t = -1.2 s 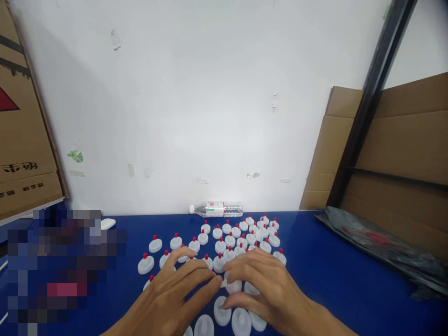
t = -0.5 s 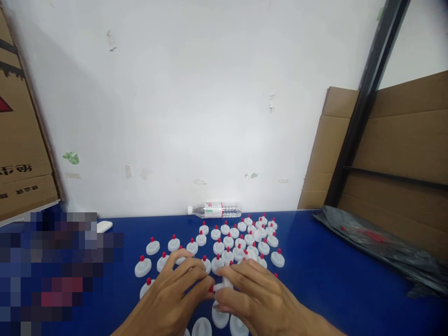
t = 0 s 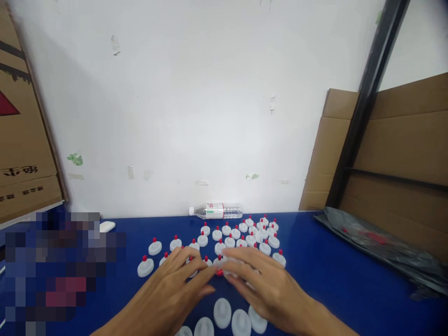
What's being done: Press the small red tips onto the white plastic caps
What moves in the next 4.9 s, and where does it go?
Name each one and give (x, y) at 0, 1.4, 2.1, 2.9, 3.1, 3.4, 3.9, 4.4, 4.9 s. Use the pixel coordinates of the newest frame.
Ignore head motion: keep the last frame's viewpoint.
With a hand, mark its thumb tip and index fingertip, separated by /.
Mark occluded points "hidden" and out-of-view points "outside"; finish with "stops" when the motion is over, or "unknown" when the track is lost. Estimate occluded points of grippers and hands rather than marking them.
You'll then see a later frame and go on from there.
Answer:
white plastic cap: (230, 270) (281, 246) (282, 250) stops
small red tip: (220, 272) (283, 237) (283, 242) stops
white plastic cap: (258, 320) (258, 320) (259, 322) (232, 279) (231, 270) (230, 279) (231, 293) (233, 299) (230, 296)
left hand: (206, 279)/(215, 280) (170, 293)/(194, 300) (177, 287)/(215, 270) (195, 282)/(219, 265) (198, 283)/(223, 267) (198, 294)/(222, 279) (196, 295)/(223, 289) (213, 295)/(217, 303) (211, 290)/(214, 308)
right hand: (235, 273)/(225, 266) (284, 242)/(281, 245) (262, 325)/(255, 317) (231, 291)/(225, 284) (233, 283)/(222, 273) (226, 295)/(216, 278) (225, 308)/(220, 285) (230, 327)/(229, 300) (228, 322)/(226, 302)

